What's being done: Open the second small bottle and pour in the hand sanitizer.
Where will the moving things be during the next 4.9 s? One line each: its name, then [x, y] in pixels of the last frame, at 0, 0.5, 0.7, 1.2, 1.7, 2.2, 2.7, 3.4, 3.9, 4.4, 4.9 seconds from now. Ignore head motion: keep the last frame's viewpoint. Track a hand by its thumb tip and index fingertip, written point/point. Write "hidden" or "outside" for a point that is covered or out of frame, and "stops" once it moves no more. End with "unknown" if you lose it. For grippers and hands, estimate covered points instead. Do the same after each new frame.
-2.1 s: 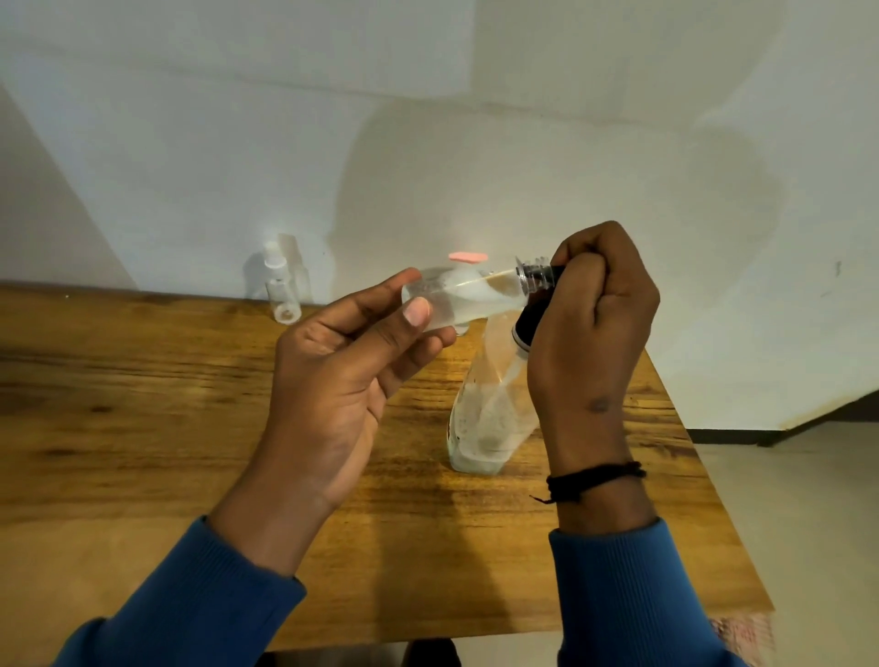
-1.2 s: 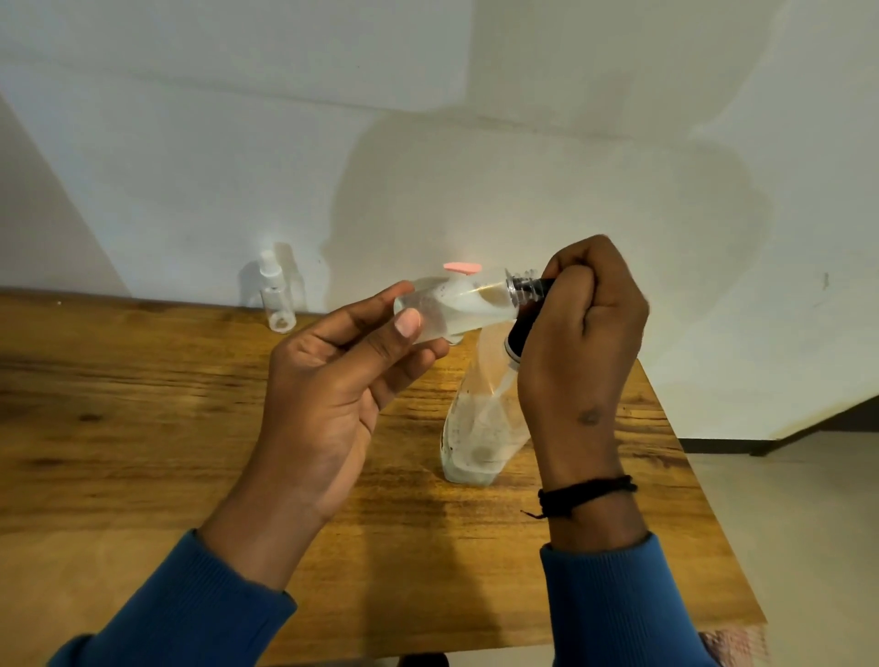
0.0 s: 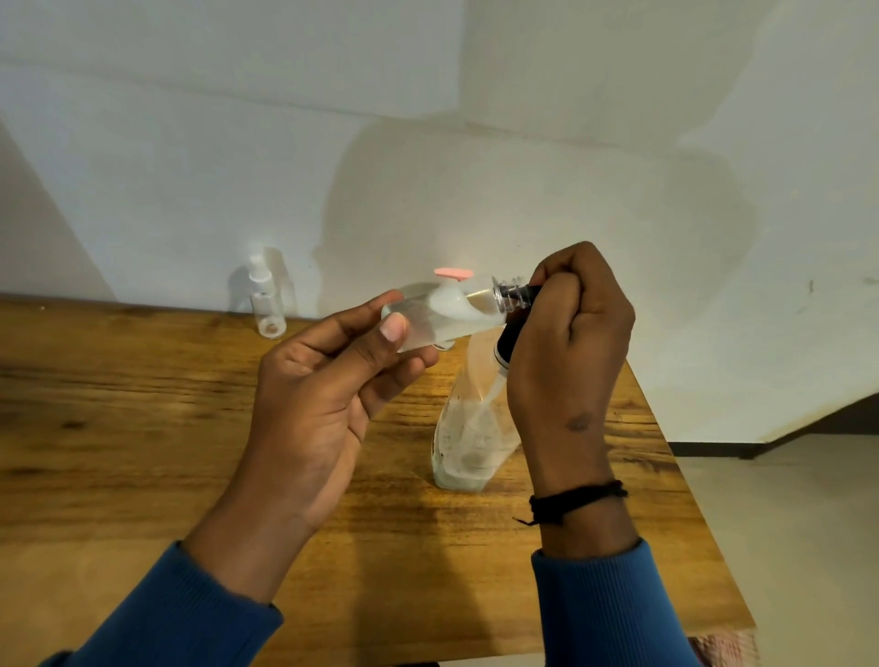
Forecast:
left hand: [394, 325]/[402, 297] [396, 326]/[401, 293] [394, 327]/[399, 297] [393, 323]/[404, 298] [391, 324]/[405, 300] [388, 323]/[402, 301] [386, 322]/[403, 303] [380, 318]/[402, 307] [377, 313]/[404, 311] [387, 317]/[418, 319] [383, 317]/[412, 319]

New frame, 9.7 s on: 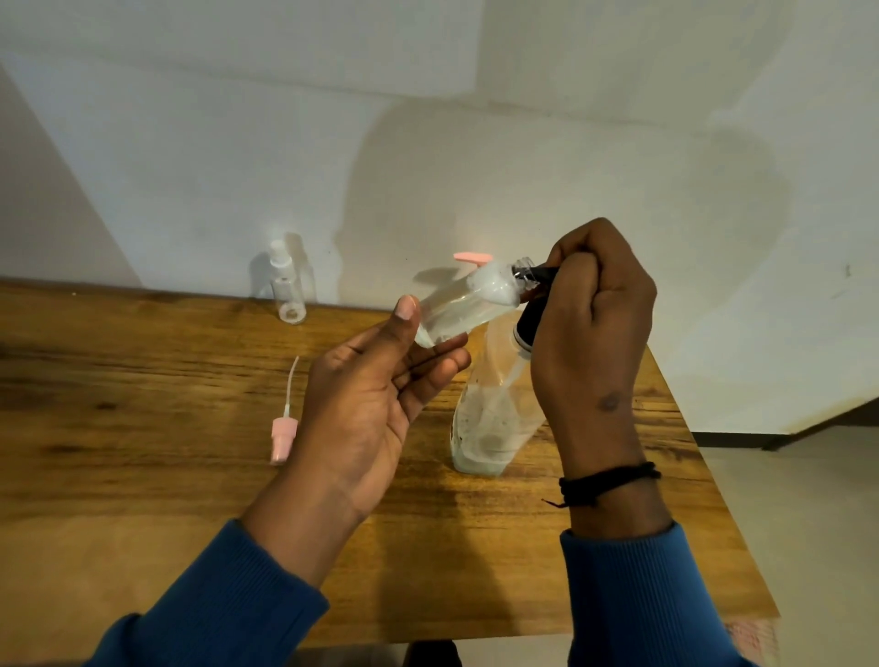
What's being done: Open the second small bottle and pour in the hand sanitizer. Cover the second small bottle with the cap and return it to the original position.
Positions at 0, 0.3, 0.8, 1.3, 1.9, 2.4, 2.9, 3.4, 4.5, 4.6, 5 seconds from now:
small clear plastic bottle: [471, 301] [467, 303] [469, 301] [470, 299] [473, 300] [477, 313] [452, 295] [438, 283] [419, 276] [409, 275] [318, 288]
left hand: [411, 299]/[442, 308] [408, 302]/[438, 310] [411, 303]/[438, 308] [412, 298]/[441, 308] [414, 303]/[446, 311] [425, 321]/[458, 328] [408, 310]/[449, 318] [402, 300]/[445, 308] [444, 299]/[423, 208] [436, 293]/[419, 210] [340, 307]/[332, 245]
right hand: [579, 256]/[548, 270] [574, 257]/[543, 270] [575, 256]/[546, 268] [582, 250]/[552, 265] [585, 252]/[553, 265] [588, 258]/[552, 266] [603, 234]/[576, 215] [463, 211]/[480, 221] [428, 193]/[456, 217] [412, 199]/[443, 218] [356, 288]/[365, 258]

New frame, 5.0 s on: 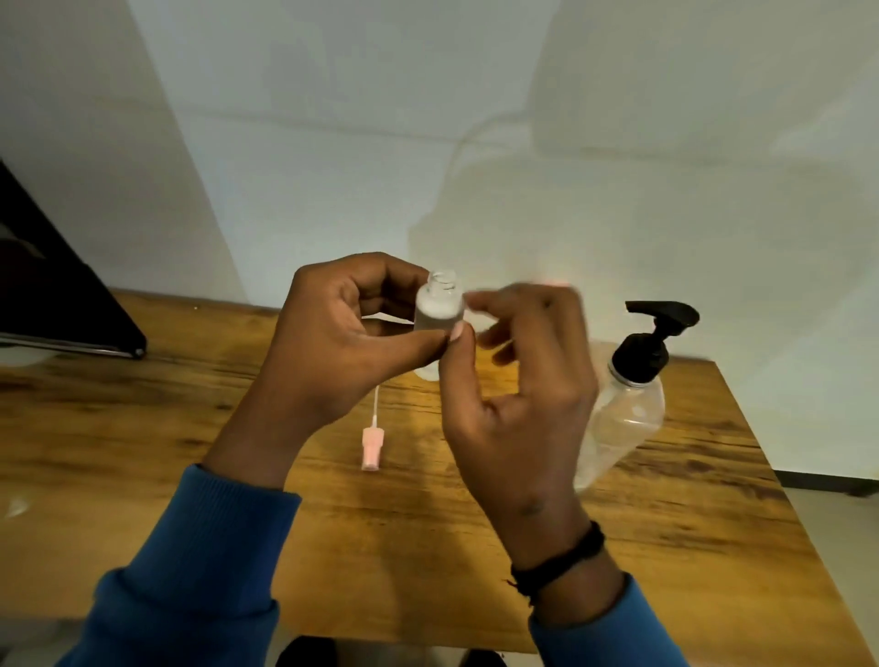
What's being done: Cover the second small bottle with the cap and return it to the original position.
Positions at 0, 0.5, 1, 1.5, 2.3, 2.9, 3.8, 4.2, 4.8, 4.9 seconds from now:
small clear plastic bottle: [437, 320] [388, 323] [385, 309] [409, 168] hidden hidden hidden hidden hidden hidden
pink spray cap with dip tube: [372, 440] [366, 453] [369, 419] [462, 268] hidden hidden hidden hidden hidden hidden
left hand: [458, 339]/[447, 283] [408, 341]/[388, 294] [404, 324]/[383, 276] [432, 192]/[403, 104] unknown
right hand: [470, 322]/[478, 296] [361, 476]/[342, 428] [360, 442]/[353, 425] [450, 296]/[455, 251] unknown

